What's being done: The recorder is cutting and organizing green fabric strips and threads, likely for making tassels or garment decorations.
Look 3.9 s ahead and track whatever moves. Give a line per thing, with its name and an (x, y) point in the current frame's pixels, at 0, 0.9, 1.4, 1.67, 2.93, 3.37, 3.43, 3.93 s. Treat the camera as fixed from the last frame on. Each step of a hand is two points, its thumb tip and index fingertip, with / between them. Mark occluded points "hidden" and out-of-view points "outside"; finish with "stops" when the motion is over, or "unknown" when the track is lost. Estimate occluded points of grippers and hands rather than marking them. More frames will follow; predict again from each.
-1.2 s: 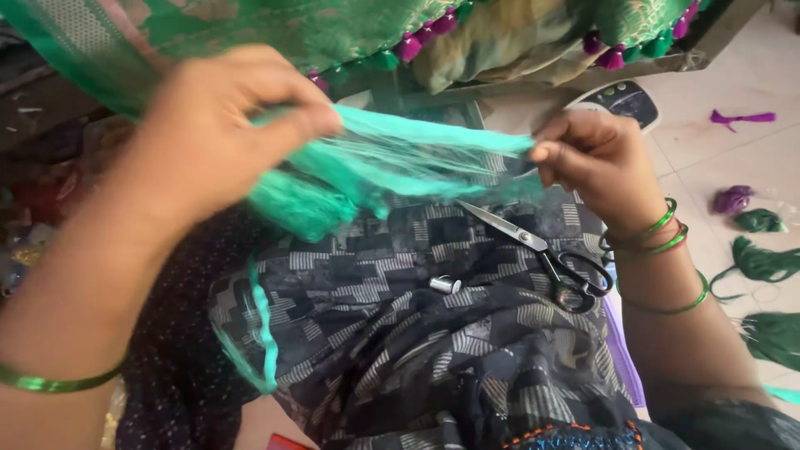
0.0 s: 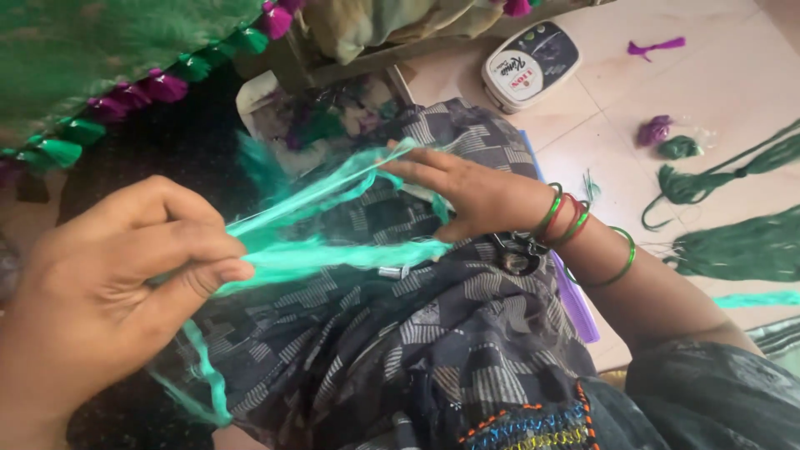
thick turquoise thread bundle: (306, 244) (308, 206) (236, 214) (189, 200) hidden hidden hidden (765, 32)
thin turquoise thread strand: hidden (328, 153) (286, 146) hidden hidden hidden hidden hidden
left hand: (230, 270)/(234, 250) (260, 207)/(270, 218) (229, 205)/(242, 217) (265, 144)/(284, 159) unknown
right hand: (437, 228)/(382, 163) (393, 107)/(398, 105) (525, 113)/(523, 98) (316, 215)/(292, 159) unknown

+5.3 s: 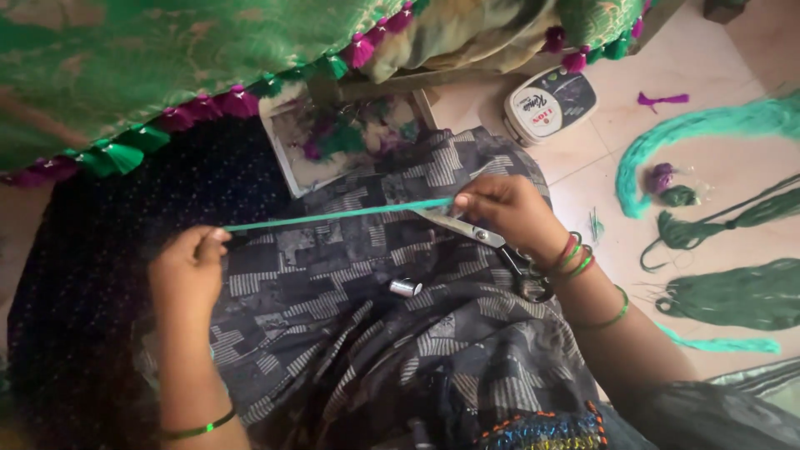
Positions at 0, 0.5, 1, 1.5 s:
thin turquoise thread strand: (338, 215) (426, 234) (427, 226) (433, 230)
blue comb: (556, 233) (556, 233) (579, 182) (578, 169)
left hand: (216, 232)/(219, 232) (390, 241)/(387, 239) (365, 244)/(370, 259) (370, 244)/(377, 258)
right hand: (463, 202)/(461, 208) (572, 210)/(583, 200) (578, 228)/(584, 213) (568, 221)/(577, 211)

